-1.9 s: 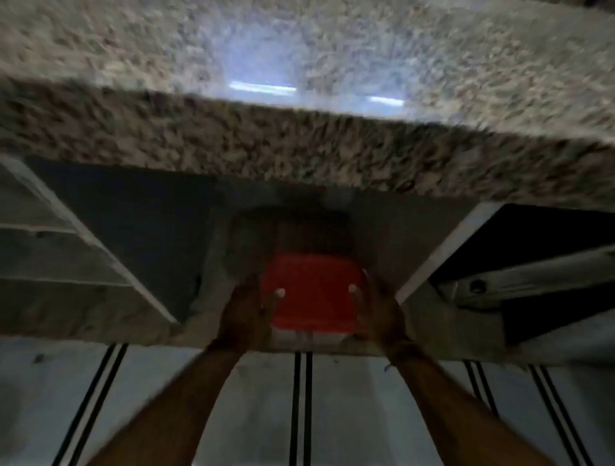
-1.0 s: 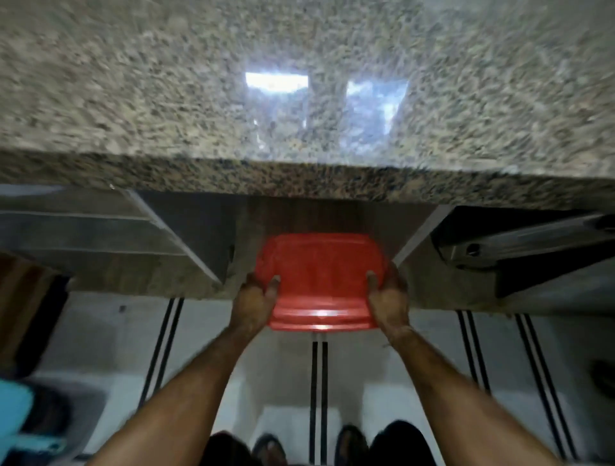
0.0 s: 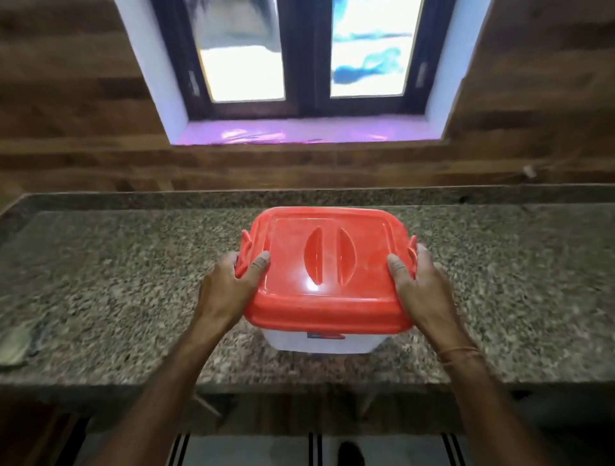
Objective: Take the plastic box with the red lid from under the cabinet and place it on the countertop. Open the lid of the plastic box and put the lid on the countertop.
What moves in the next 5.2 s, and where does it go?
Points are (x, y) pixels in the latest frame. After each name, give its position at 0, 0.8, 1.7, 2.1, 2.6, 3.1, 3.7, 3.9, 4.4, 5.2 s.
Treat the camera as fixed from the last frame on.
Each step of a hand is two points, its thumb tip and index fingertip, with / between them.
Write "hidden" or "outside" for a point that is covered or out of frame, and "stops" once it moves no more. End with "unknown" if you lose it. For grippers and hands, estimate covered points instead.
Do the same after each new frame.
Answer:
translucent plastic box: (327, 307) (319, 254) stops
red plastic lid: (329, 266) (329, 237) (313, 237) (315, 222) (461, 240) (438, 294) (437, 297) (424, 293) stops
left hand: (266, 250)/(256, 261) (255, 213)/(272, 241) (260, 203)/(253, 210) (261, 185)/(245, 184) (408, 207)/(378, 194) (426, 224)/(389, 201) (424, 225)/(392, 199) (404, 217)/(369, 193) (135, 246)/(95, 219) outside
right hand: (391, 252)/(413, 240) (397, 210)/(388, 234) (376, 206)/(375, 213) (374, 192)/(374, 194) (506, 238)/(503, 237) (482, 280)/(489, 278) (476, 276)/(495, 268) (454, 232)/(460, 226) (187, 203)/(191, 192) outside

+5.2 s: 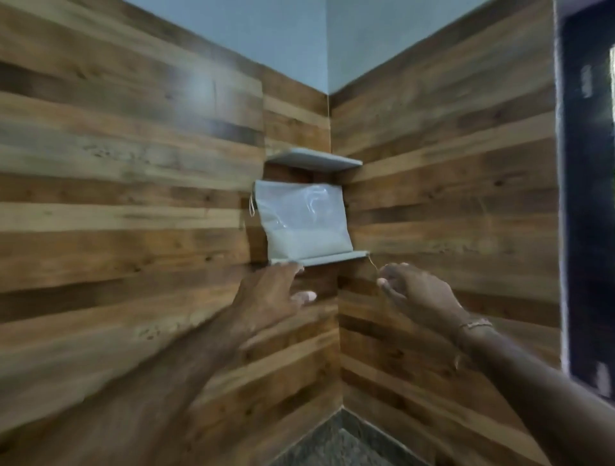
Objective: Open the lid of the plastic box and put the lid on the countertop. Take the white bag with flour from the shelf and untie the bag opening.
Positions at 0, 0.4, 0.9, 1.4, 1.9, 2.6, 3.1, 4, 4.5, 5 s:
white flour bag: (304, 221) (304, 221) (306, 235) (325, 223) (461, 424) outside outside outside outside outside
left hand: (317, 293)/(303, 266) (290, 200)/(283, 179) (293, 192)/(281, 190) (316, 181)/(297, 182) (447, 335)/(404, 329) outside outside outside outside outside
right hand: (379, 278)/(379, 279) (321, 201)/(323, 197) (318, 195)/(315, 187) (358, 177)/(367, 181) (523, 335)/(561, 349) outside outside outside outside outside

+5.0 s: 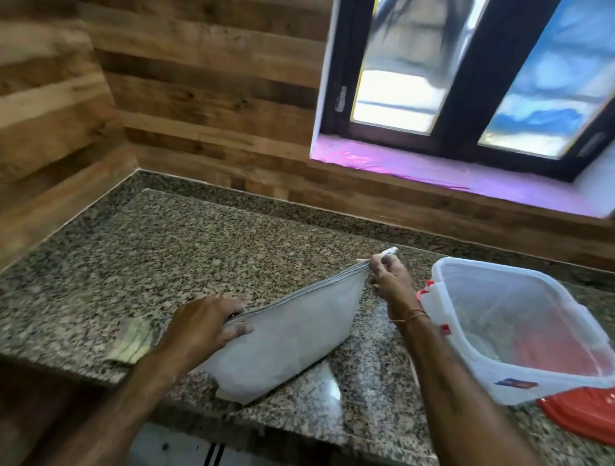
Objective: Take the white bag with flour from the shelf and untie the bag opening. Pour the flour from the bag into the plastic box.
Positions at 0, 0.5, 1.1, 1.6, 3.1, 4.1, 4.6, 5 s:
white flour bag: (290, 334) (290, 331) (297, 330) (301, 340) (288, 359) (501, 228) (531, 271) (545, 282)
left hand: (255, 320)/(243, 309) (227, 356)/(218, 368) (212, 350)/(215, 355) (181, 344)/(205, 347) (247, 359)/(246, 366) (459, 223)/(447, 206) (502, 285)/(497, 262) (544, 279)/(496, 270)
right hand: (372, 258)/(372, 263) (355, 282)/(355, 285) (365, 281)/(359, 291) (372, 268)/(359, 286) (331, 333)/(334, 330) (581, 200)/(567, 204) (588, 260)/(570, 257) (591, 271)/(576, 271)

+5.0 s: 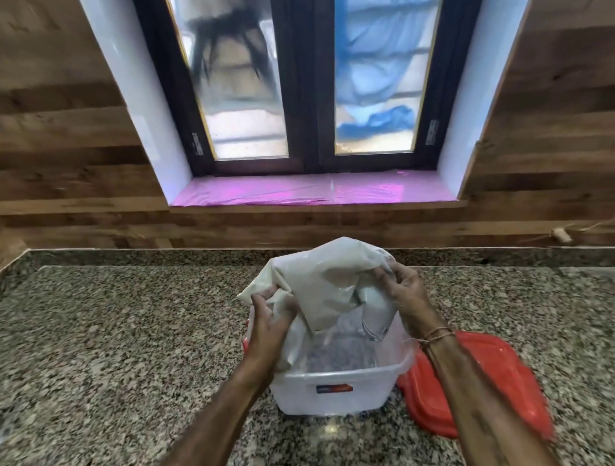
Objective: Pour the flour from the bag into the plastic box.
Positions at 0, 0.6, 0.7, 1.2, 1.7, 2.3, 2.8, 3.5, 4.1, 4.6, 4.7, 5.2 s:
white flour bag: (324, 288) (316, 289) (314, 293) (313, 303) (306, 302) (300, 296) (296, 293) (300, 304) (301, 303) (295, 293) stops
left hand: (294, 291)/(279, 286) (253, 274)/(263, 278) (254, 278)/(261, 278) (263, 290)/(257, 281) (249, 289)/(239, 278) (237, 280)/(221, 267) (228, 266)/(214, 259) (251, 283)/(249, 282) (292, 253)/(292, 270) (268, 242)/(263, 264) (263, 245)/(260, 266) (272, 249)/(269, 264)
right hand: (372, 267)/(366, 268) (378, 272)/(379, 267) (380, 266)/(390, 261) (373, 255)/(375, 258) (383, 253)/(385, 255) (378, 243)/(378, 243) (364, 237)/(374, 232) (354, 242)/(359, 241) (362, 286)/(364, 275) (366, 273)/(370, 274) (365, 275)/(366, 273) (362, 278)/(367, 283)

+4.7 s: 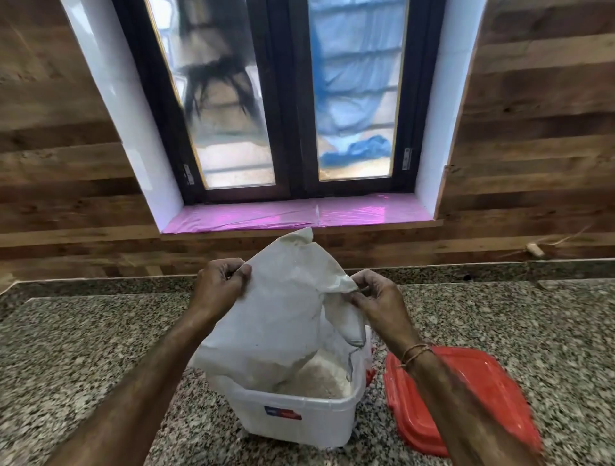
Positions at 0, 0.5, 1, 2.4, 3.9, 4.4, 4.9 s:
left hand: (248, 266)/(245, 286) (255, 268)/(253, 283) (248, 268)/(243, 284) (288, 255)/(289, 261) (283, 270)/(277, 275) (269, 274)/(266, 274) (284, 266)/(282, 266)
right hand: (344, 291)/(345, 289) (342, 294)/(347, 299) (326, 304)/(329, 275) (306, 256)/(307, 252) (319, 256)/(329, 256) (330, 268)/(333, 264) (292, 269)/(298, 261)

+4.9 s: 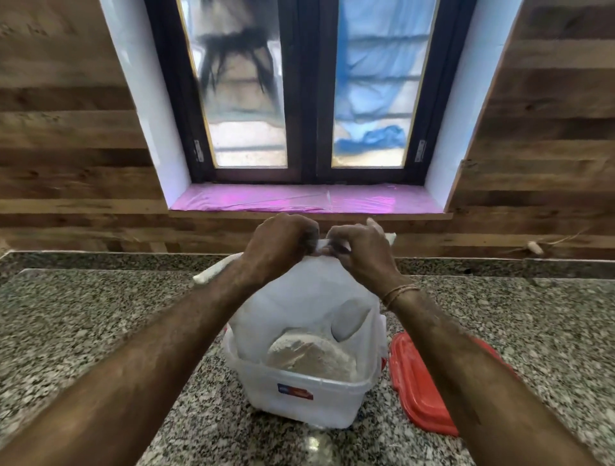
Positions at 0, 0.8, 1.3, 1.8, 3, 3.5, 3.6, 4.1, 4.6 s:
white flour bag: (300, 298) (297, 280) (296, 281) (295, 284) (290, 303) (292, 295) (292, 292) (301, 290) (298, 280)
left hand: (315, 246)/(314, 246) (268, 260)/(265, 245) (242, 247)/(250, 246) (242, 244)/(236, 234) (285, 268)/(290, 251) (269, 258)/(282, 256) (267, 259)/(281, 257) (282, 259)/(281, 235) (244, 249)/(241, 247)
right hand: (320, 250)/(326, 243) (308, 229)/(315, 234) (308, 233)/(316, 239) (298, 241)/(308, 252) (287, 258)/(293, 263) (319, 259)/(327, 235) (323, 256)/(333, 220) (324, 246)/(321, 249) (361, 250)/(385, 228)

